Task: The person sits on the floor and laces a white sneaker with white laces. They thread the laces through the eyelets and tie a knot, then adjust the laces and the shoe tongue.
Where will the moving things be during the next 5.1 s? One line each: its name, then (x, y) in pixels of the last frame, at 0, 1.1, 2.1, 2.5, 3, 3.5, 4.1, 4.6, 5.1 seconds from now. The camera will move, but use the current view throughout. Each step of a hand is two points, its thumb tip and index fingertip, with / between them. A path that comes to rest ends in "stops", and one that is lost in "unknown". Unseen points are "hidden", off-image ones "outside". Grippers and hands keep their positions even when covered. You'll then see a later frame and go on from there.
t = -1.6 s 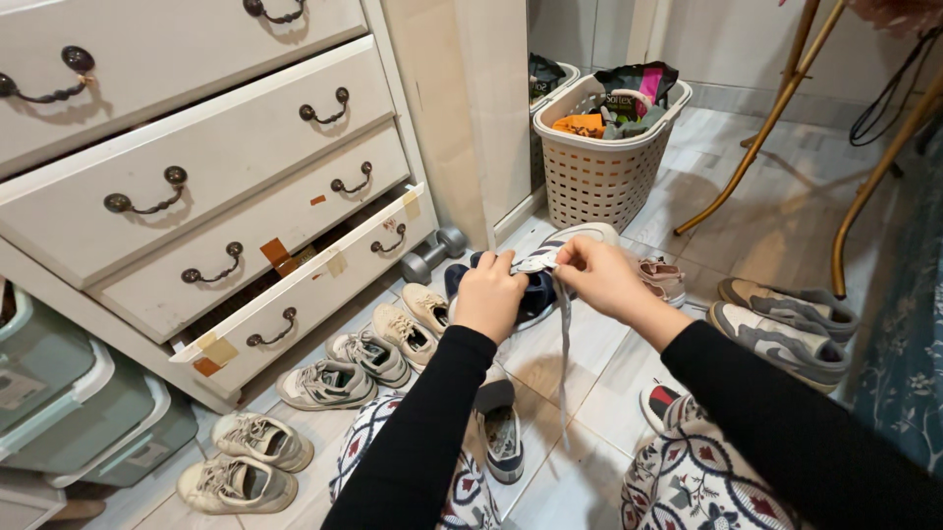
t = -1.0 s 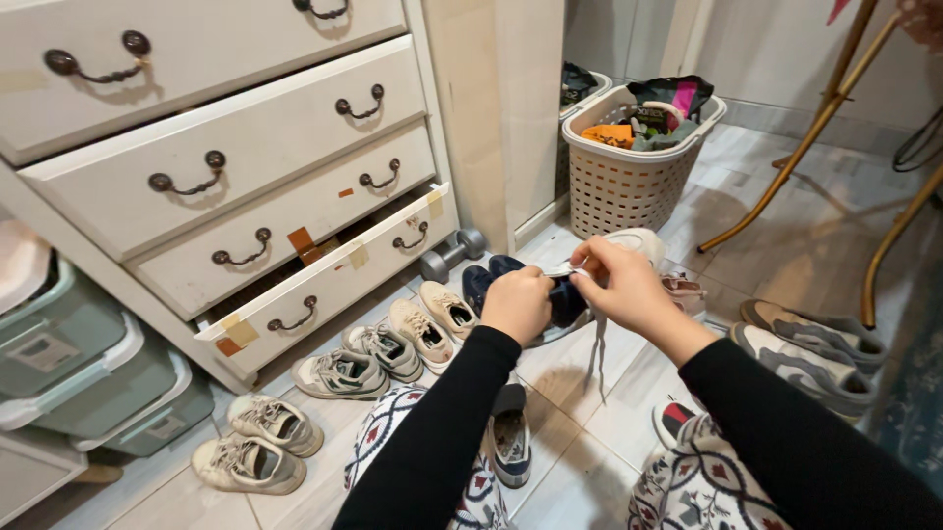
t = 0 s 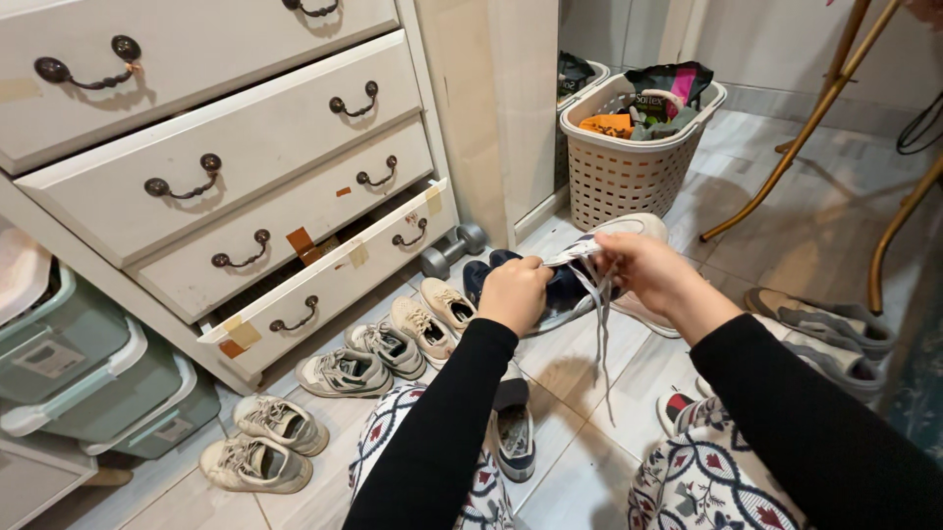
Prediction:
white and navy sneaker: (578, 274) (548, 305) (382, 321) (395, 288) (441, 300) (472, 299) (553, 252) (626, 258) (649, 291)
white shoelace: (586, 259) (546, 290) (376, 304) (393, 284) (433, 290) (464, 270) (551, 226) (647, 243) (662, 278)
left hand: (541, 287)/(544, 285) (514, 318)/(517, 309) (356, 345)/(359, 325) (383, 316)/(384, 305) (413, 286)/(416, 284) (443, 285)/(446, 287) (543, 246)/(544, 243) (599, 247)/(605, 243) (626, 270)/(630, 273)
right hand: (602, 235)/(599, 250) (547, 280)/(559, 286) (368, 269)/(375, 282) (380, 266)/(391, 262) (420, 256)/(426, 252) (434, 233)/(439, 230) (569, 236)/(555, 204) (670, 255)/(658, 218) (669, 253)/(672, 265)

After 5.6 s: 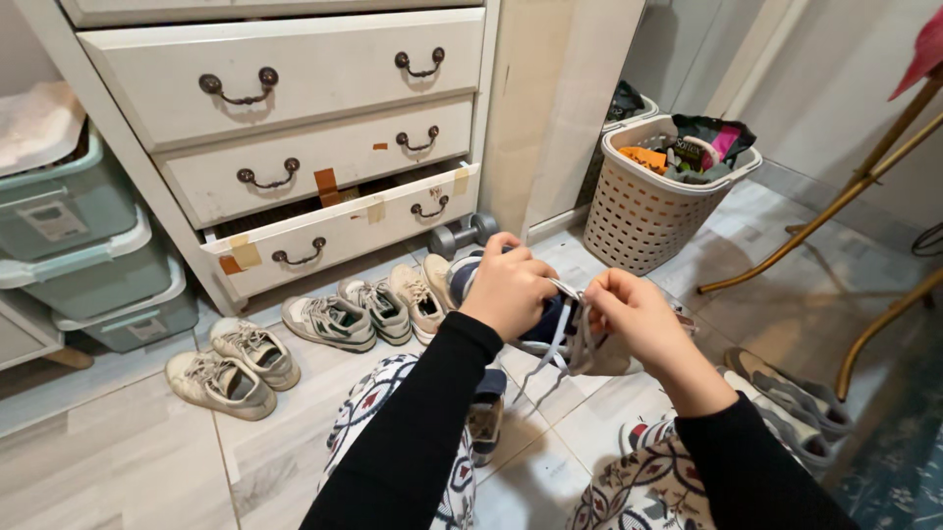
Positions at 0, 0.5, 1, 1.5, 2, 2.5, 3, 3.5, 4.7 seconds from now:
white and navy sneaker: (563, 321) (557, 308) (551, 310) (564, 315) (554, 313) (554, 307) (555, 306) (559, 313) (553, 273)
white shoelace: (578, 315) (587, 295) (569, 308) (581, 298) (571, 307) (581, 292) (575, 300) (585, 308) (576, 277)
left hand: (542, 290)/(547, 297) (533, 282)/(542, 286) (529, 279)/(535, 286) (536, 283)/(544, 291) (532, 283)/(539, 290) (534, 278)/(541, 284) (533, 276)/(541, 283) (540, 284)/(546, 289) (525, 256)/(535, 257)
right hand: (587, 289)/(588, 303) (621, 259)/(626, 263) (585, 280)/(587, 257) (611, 261)/(606, 259) (586, 285)/(582, 256) (612, 259)/(613, 252) (598, 281)/(595, 253) (613, 253)/(607, 257) (583, 279)/(595, 280)

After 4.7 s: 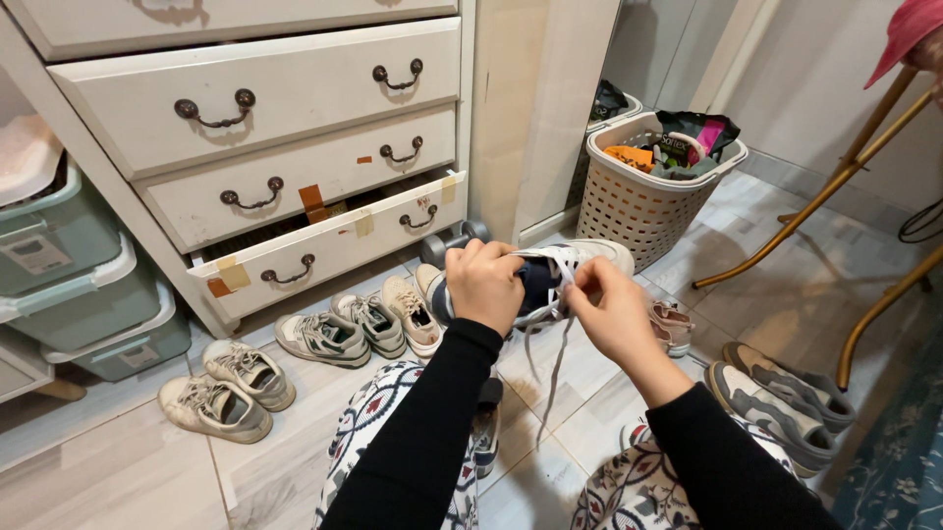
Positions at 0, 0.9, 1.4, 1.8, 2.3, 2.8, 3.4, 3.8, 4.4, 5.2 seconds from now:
white and navy sneaker: (539, 283) (544, 273) (541, 286) (542, 310) (543, 325) (565, 357) (554, 350) (551, 338) (563, 325) (554, 320)
white shoelace: (563, 286) (562, 270) (555, 286) (537, 316) (546, 322) (548, 363) (550, 365) (549, 306) (565, 342) (573, 328)
left hand: (510, 267)/(521, 267) (506, 263)/(517, 261) (517, 276)/(527, 273) (524, 285)/(529, 288) (528, 294)/(532, 296) (547, 330)/(561, 313) (530, 334)/(532, 318) (523, 292)/(527, 294) (535, 334)/(542, 323) (529, 304)/(533, 302)
right hand: (570, 288)/(581, 288) (588, 292)/(590, 280) (569, 315)/(550, 306) (569, 338)/(548, 329) (568, 341)/(564, 336) (562, 359)/(573, 348) (560, 362)/(574, 348) (566, 364)/(573, 347) (574, 349)/(583, 334) (606, 307)/(605, 313)

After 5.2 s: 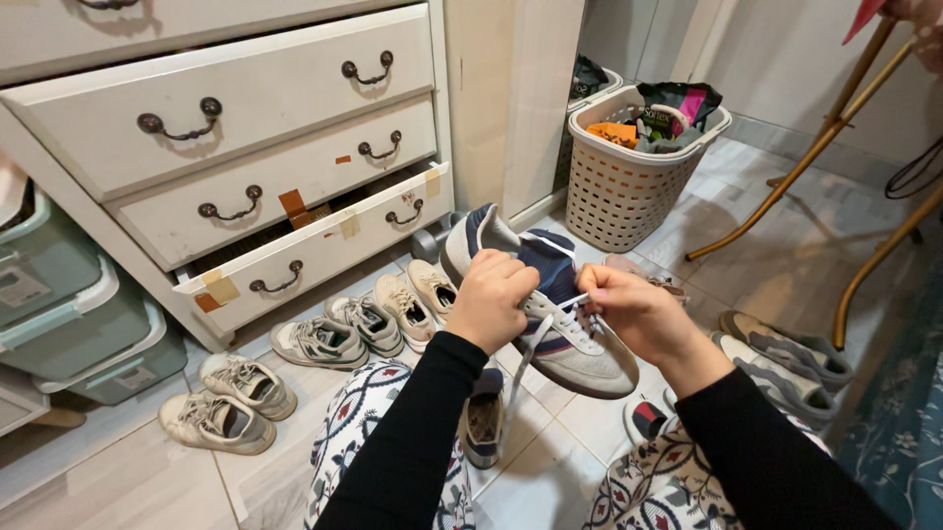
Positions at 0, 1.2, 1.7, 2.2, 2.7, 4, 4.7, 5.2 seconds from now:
white and navy sneaker: (545, 309) (560, 300) (542, 296) (542, 286) (568, 303) (536, 282) (541, 295) (550, 293)
white shoelace: (566, 315) (585, 294) (548, 317) (557, 297) (600, 290) (544, 309) (555, 333) (571, 300)
left hand: (519, 294)/(523, 292) (526, 322)/(541, 303) (516, 299)/(520, 291) (510, 295)/(519, 286) (527, 307)/(539, 301) (513, 289)/(515, 287) (535, 309)/(532, 311) (528, 301)/(525, 303)
right hand: (597, 291)/(596, 297) (608, 249)/(609, 248) (566, 304)/(550, 285) (569, 283)/(573, 274) (630, 239)/(633, 240) (560, 298)/(542, 288) (564, 308)/(564, 302) (587, 268)/(594, 271)

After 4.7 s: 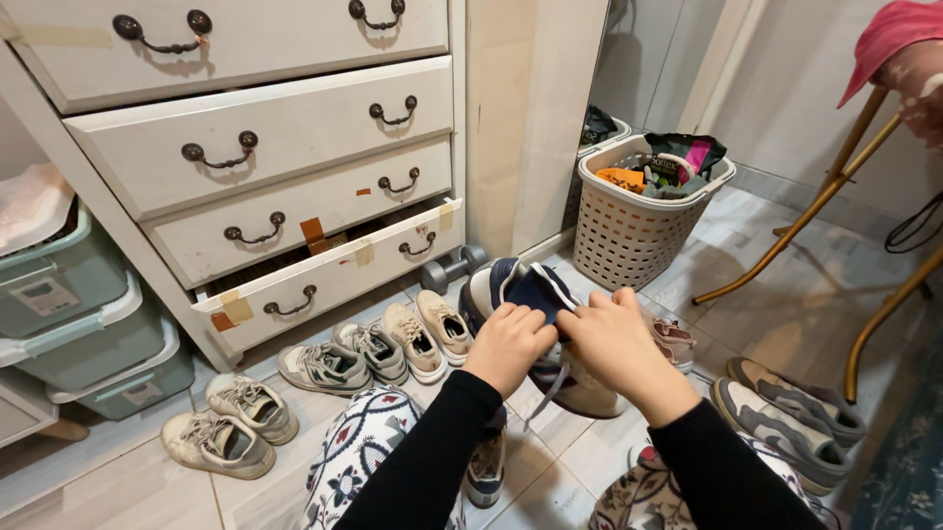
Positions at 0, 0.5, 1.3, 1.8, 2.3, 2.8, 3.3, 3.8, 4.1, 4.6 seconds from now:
white and navy sneaker: (551, 327) (559, 325) (549, 318) (556, 321) (564, 324) (571, 321) (549, 316) (558, 317) stops
white shoelace: (563, 365) (580, 334) (553, 353) (563, 344) (581, 338) (605, 326) (559, 347) (565, 343) (575, 335) (584, 327)
right hand: (572, 341)/(573, 336) (596, 304)/(602, 307) (574, 344)/(557, 323) (578, 331)/(579, 325) (608, 297)/(610, 296) (647, 276)/(651, 276) (570, 341)/(558, 322) (579, 328)/(575, 319) (592, 315)/(593, 309) (602, 304)/(603, 302)

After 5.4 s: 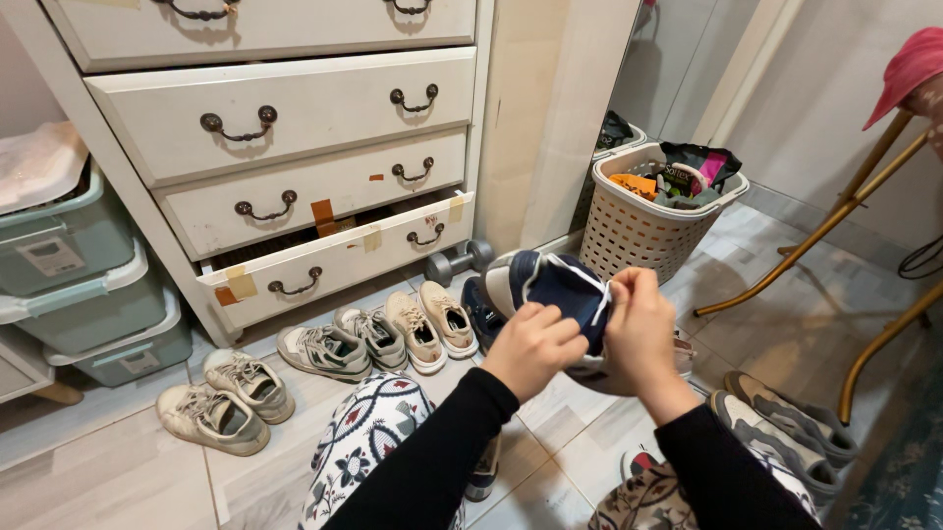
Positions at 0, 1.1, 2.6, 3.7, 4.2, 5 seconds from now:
white and navy sneaker: (575, 315) (581, 313) (546, 287) (564, 289) (572, 300) (559, 317)
white shoelace: (601, 306) (619, 322) (586, 282) (567, 280) (582, 283) (562, 294)
left hand: (570, 348)/(568, 350) (560, 333)/(557, 334) (551, 321)/(548, 319) (560, 328)/(554, 312) (550, 315)/(552, 294) (542, 318)/(535, 299)
right hand: (617, 280)/(620, 281) (628, 283)/(629, 278) (569, 309)/(600, 309) (585, 312)/(613, 285) (594, 323)/(616, 292) (556, 313)/(566, 309)

